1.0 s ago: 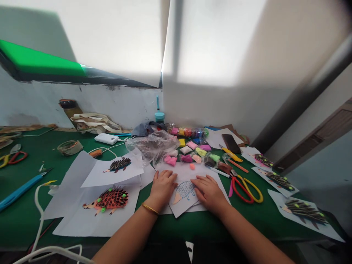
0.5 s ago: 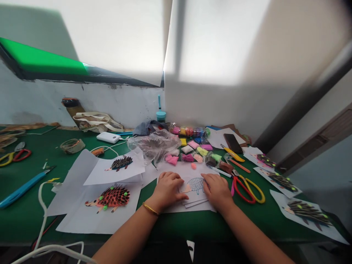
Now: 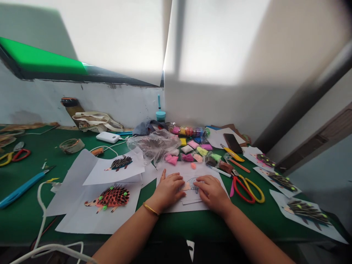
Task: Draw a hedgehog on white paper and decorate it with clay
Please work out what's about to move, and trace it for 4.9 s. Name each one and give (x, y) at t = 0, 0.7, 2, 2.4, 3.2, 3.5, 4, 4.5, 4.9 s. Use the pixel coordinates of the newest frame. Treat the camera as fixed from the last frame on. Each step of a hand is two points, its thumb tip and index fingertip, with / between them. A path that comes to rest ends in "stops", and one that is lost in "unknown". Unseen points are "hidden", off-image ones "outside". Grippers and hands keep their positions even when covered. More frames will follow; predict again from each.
right hand: (201, 189)/(193, 184) (198, 194)/(188, 189) (204, 183)/(197, 173) stops

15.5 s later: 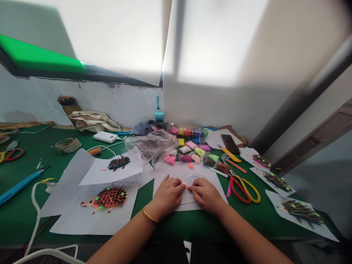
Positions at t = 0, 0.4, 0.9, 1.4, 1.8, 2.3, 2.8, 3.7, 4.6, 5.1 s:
left hand: (180, 194)/(188, 187) (180, 193)/(186, 188) (179, 194)/(184, 186) (180, 194)/(183, 185) stops
right hand: (194, 192)/(186, 188) (194, 192)/(186, 184) (193, 187)/(186, 182) (191, 190)/(184, 185) (192, 190)/(184, 181) (192, 188)/(184, 181) (192, 189)/(185, 182) (191, 189)/(184, 182) (190, 191)/(183, 186) (189, 192)/(183, 187)

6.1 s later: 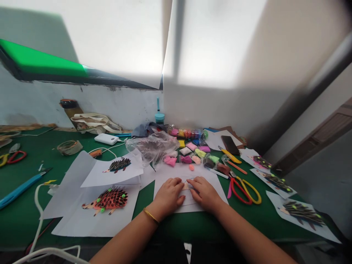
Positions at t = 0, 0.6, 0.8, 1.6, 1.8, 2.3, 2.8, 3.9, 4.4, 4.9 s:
right hand: (192, 190)/(186, 181) (192, 190)/(185, 187) (191, 191)/(185, 189) (191, 192)/(184, 188) (191, 191)/(184, 187) (191, 190)/(184, 186) (192, 189)/(185, 185) (190, 193)/(184, 189) (190, 193)/(183, 188) (191, 192)/(184, 185)

